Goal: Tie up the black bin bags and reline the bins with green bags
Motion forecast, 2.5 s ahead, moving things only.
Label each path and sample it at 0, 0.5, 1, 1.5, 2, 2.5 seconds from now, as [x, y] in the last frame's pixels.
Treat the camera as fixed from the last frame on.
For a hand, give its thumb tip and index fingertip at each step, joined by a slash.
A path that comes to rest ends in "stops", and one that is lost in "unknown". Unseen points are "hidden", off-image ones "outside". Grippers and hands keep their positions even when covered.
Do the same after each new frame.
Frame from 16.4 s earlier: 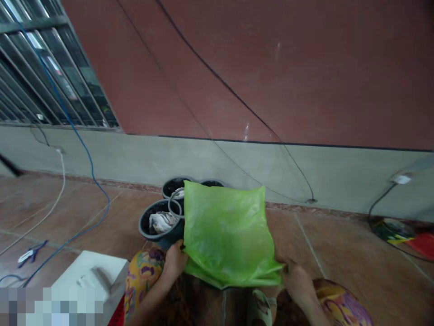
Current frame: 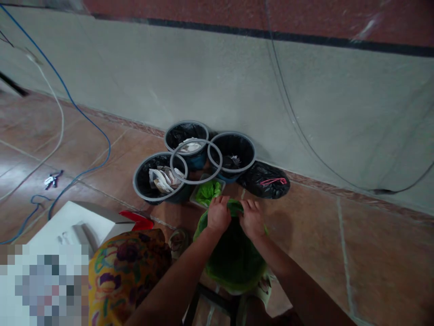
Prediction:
left hand: [227, 209]/[230, 200] [225, 207]/[227, 203] [203, 227]/[201, 215] [219, 248]/[220, 235] [224, 253]/[224, 245] [207, 199]/[207, 200]
right hand: [240, 211]/[239, 205] [240, 207]/[238, 204] [260, 229]/[264, 219] [245, 250]/[240, 240] [236, 256]/[235, 253] [228, 214]/[225, 211]

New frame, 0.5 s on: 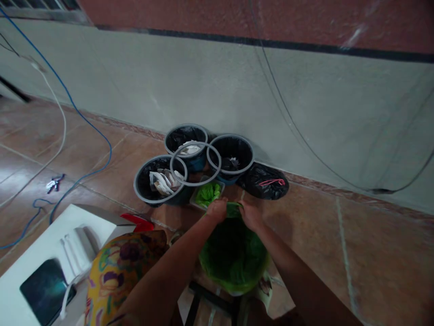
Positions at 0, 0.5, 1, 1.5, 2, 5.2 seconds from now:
grey bin rim ring: [195, 163] [195, 163] [195, 163] [195, 163] [195, 163] [231, 243]
left hand: [224, 209]/[226, 205] [203, 228]/[200, 216] [218, 248]/[219, 236] [224, 253]/[224, 246] [206, 201]/[206, 202] [212, 268]/[210, 268]
right hand: [239, 208]/[237, 205] [259, 230]/[263, 219] [245, 251]/[239, 241] [235, 257]/[234, 253] [227, 214]/[224, 212] [249, 274]/[247, 284]

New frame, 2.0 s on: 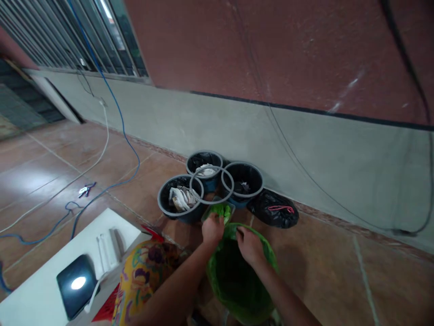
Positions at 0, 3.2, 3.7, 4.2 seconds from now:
green bin bag: [241, 273] [242, 262] stops
grey bin rim ring: [212, 186] [241, 263] stops
left hand: [220, 218]/[220, 219] [222, 286]/[220, 287] unknown
right hand: [239, 233]/[236, 231] [258, 300]/[256, 313] unknown

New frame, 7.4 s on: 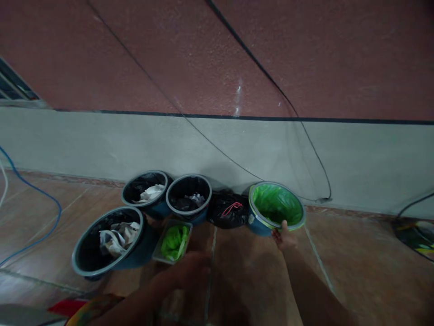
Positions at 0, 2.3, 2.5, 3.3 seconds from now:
blue plastic bin: [273, 213] [274, 222] stops
blue bin with black bag: [189, 198] [194, 237] [197, 272] [196, 313]
right hand: [284, 221]/[281, 227] [219, 250]/[221, 247] [229, 289]/[230, 284] [231, 320]/[235, 320]

